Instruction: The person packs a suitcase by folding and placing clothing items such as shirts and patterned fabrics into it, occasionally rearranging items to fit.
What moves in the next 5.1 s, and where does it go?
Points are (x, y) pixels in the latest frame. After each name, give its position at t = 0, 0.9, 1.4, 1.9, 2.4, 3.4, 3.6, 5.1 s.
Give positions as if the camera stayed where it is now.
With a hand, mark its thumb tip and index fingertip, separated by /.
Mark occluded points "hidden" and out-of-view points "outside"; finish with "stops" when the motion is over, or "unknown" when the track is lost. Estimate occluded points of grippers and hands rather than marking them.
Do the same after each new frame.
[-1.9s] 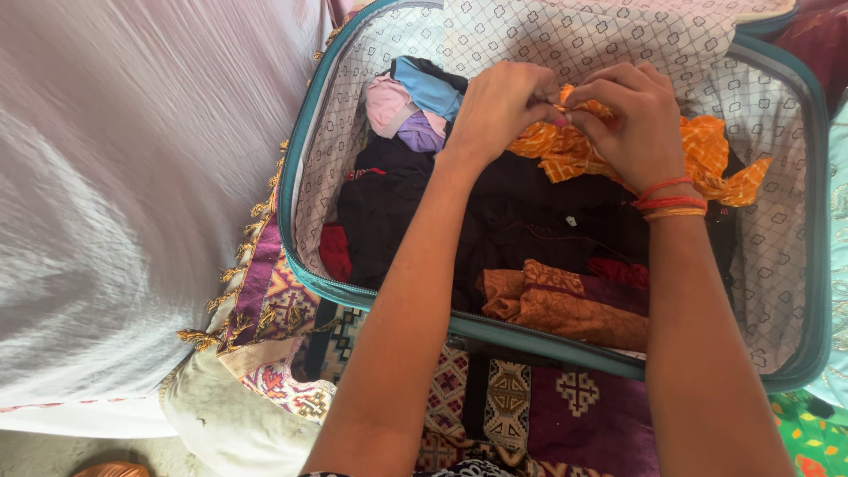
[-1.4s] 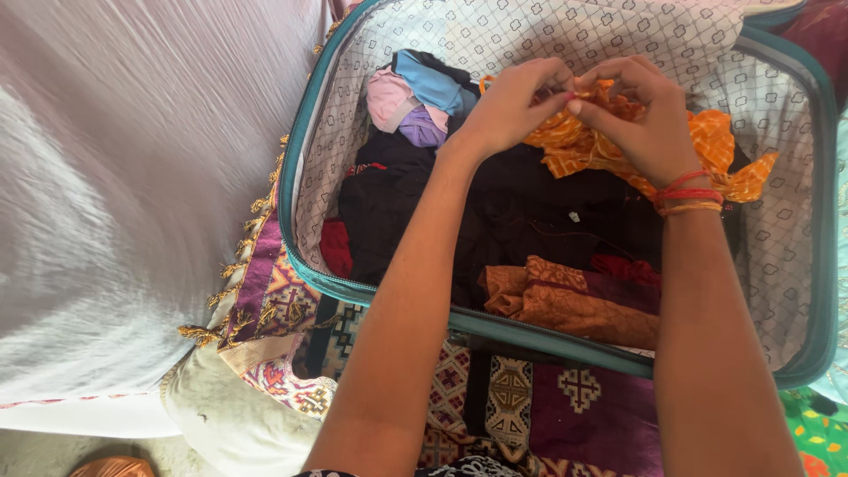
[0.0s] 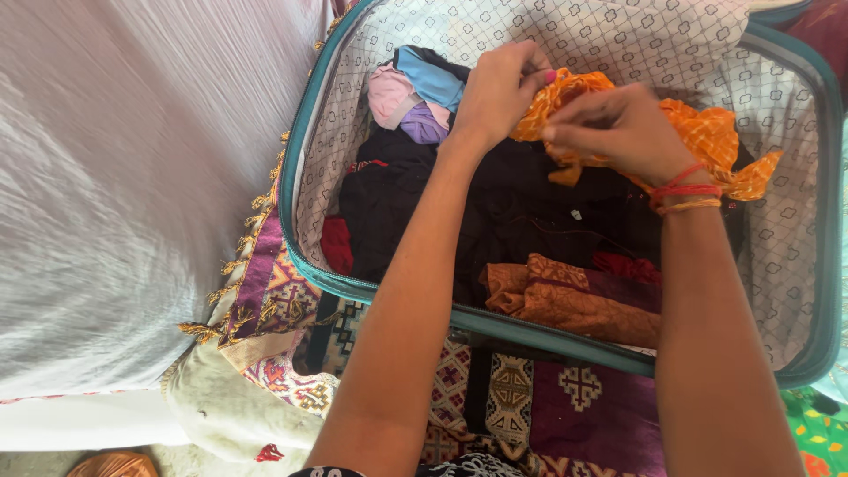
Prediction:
orange patterned blouse with ties: (643, 133) (612, 134) (620, 111) (619, 119) (607, 124) (606, 88) (591, 108) (592, 129)
left hand: (552, 74)/(543, 72) (577, 80)/(568, 78) (594, 137)/(597, 135) (595, 131)/(573, 140) (552, 81)/(545, 62) outside/(483, 2) (553, 30)/(560, 30) (545, 76)/(546, 73)
right hand: (557, 130)/(554, 117) (579, 109)/(588, 102) (602, 74)/(605, 65) (615, 60)/(611, 71) (591, 90)/(591, 99) (607, 131)/(644, 73) (607, 127)/(608, 93) (585, 116)/(615, 102)

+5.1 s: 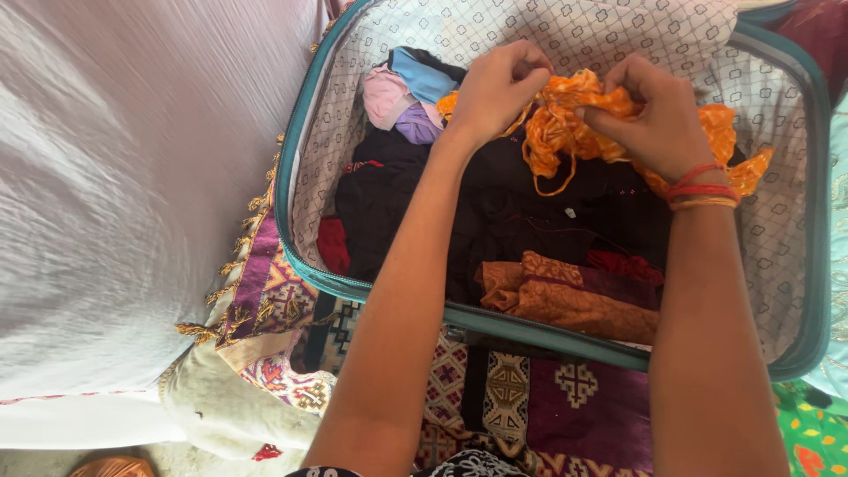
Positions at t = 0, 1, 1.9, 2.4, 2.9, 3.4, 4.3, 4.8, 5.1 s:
orange patterned blouse with ties: (590, 126) (600, 137) (607, 138) (609, 139) (664, 127) (677, 132) (614, 119) (595, 127) (595, 132)
left hand: (543, 74)/(543, 71) (503, 12)/(531, 28) (549, 96)/(545, 84) (536, 83)/(550, 77) (554, 58)/(563, 86) (510, 110)/(497, 105) (582, 68)/(550, 93) (534, 61)/(547, 66) (547, 44)/(557, 78)
right hand: (583, 113)/(612, 100) (593, 113)/(599, 142) (595, 102)/(588, 110) (641, 131)/(622, 120) (802, 77)/(776, 84) (820, 117)/(751, 110) (638, 75)/(635, 60) (580, 108)/(598, 62) (594, 97)/(597, 74)

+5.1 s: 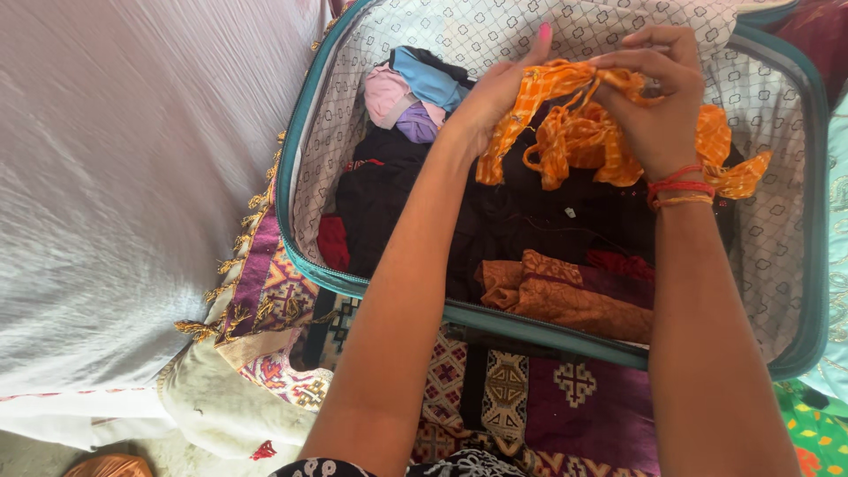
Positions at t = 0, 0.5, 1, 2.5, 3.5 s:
orange patterned blouse with ties: (596, 130) (591, 132) (592, 143) (546, 80) (572, 83)
left hand: (549, 41)/(559, 76) (547, 53)/(542, 81) (569, 63)/(541, 92) (354, 13)/(330, 17) (503, 4)/(501, 6)
right hand: (595, 95)/(599, 71) (585, 87)/(585, 77) (581, 87)/(579, 79) (665, 95)/(648, 59) (716, 81)/(761, 62)

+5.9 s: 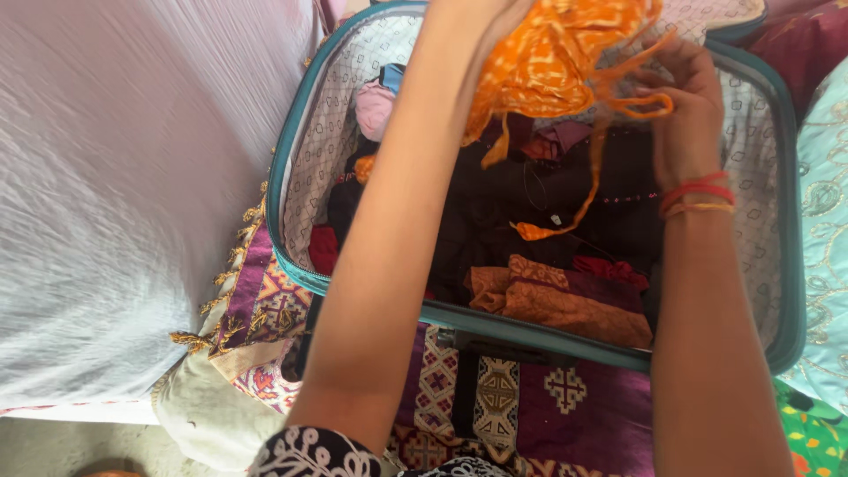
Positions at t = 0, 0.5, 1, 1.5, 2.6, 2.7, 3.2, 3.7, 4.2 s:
orange patterned blouse with ties: (556, 60) (521, 145) (561, 95) (551, 46) (513, 115) (519, 118) (563, 102) (522, 117) (572, 90)
right hand: (647, 78)/(659, 46) (574, 107)/(585, 84) outside/(713, 21) (572, 48)/(560, 15) (540, 78)/(562, 31) (516, 120)/(531, 69) (644, 17)/(620, 4) (540, 142)/(537, 56) (621, 48)/(611, 33)

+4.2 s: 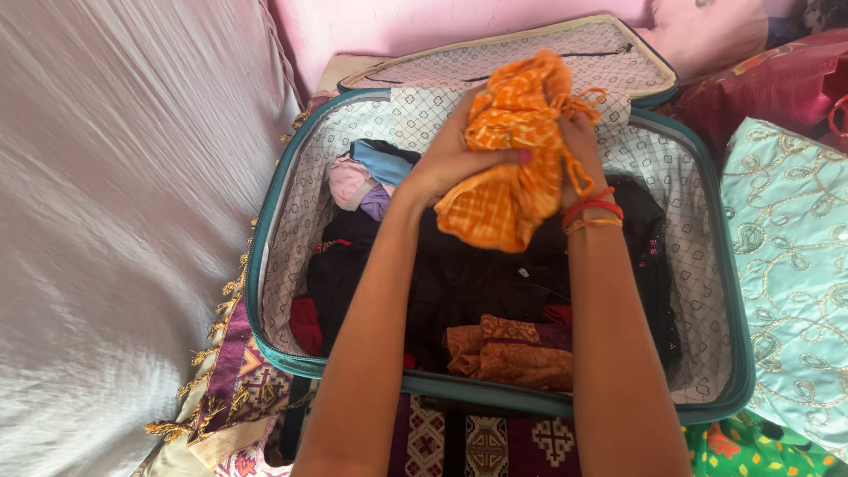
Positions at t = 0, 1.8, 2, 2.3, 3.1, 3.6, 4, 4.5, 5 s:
orange patterned blouse with ties: (514, 152) (727, 63) outside outside outside outside outside outside hidden
left hand: (523, 167)/(497, 87) outside/(701, 18) unknown
right hand: (553, 113)/(544, 101) (840, 22)/(822, 11) outside outside outside outside (822, 30)/outside (444, 182)/(470, 152) (428, 209)/(444, 186)

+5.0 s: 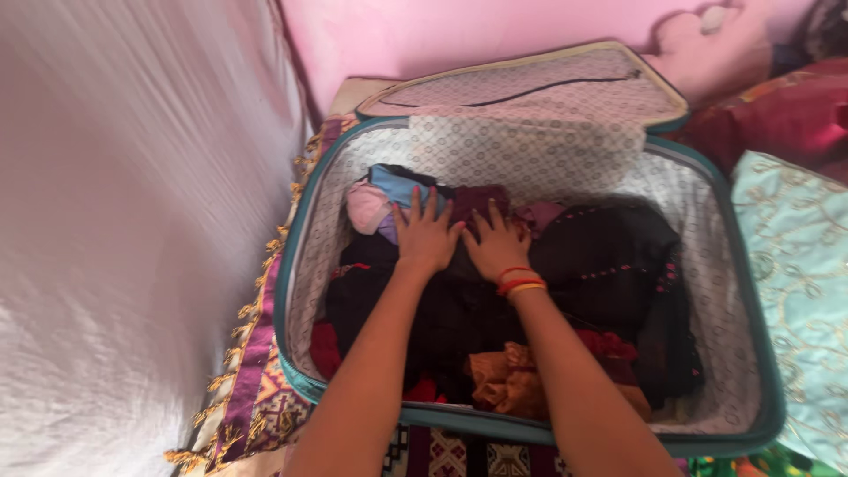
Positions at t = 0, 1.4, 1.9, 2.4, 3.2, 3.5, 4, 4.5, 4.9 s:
rust-brown and maroon patterned cloth: (530, 378) (522, 370) (502, 245) (499, 172) (480, 186) (469, 200) (494, 182) (470, 204) (496, 235)
left hand: (460, 223)/(447, 198) (530, 365)/(523, 355) (463, 188)/(461, 185) (412, 143)/(459, 178) (401, 171)/(432, 177) (365, 167)/(359, 149) (454, 166)/(449, 141) (427, 178)/(436, 175) (382, 173)/(402, 183)
right hand: (462, 232)/(477, 209) (519, 218)/(524, 217) (521, 190)/(527, 194) (575, 146)/(556, 144) (528, 166)/(526, 142) (533, 180)/(520, 171) (549, 163)/(550, 130) (538, 203)/(568, 161) (585, 201)/(590, 211)

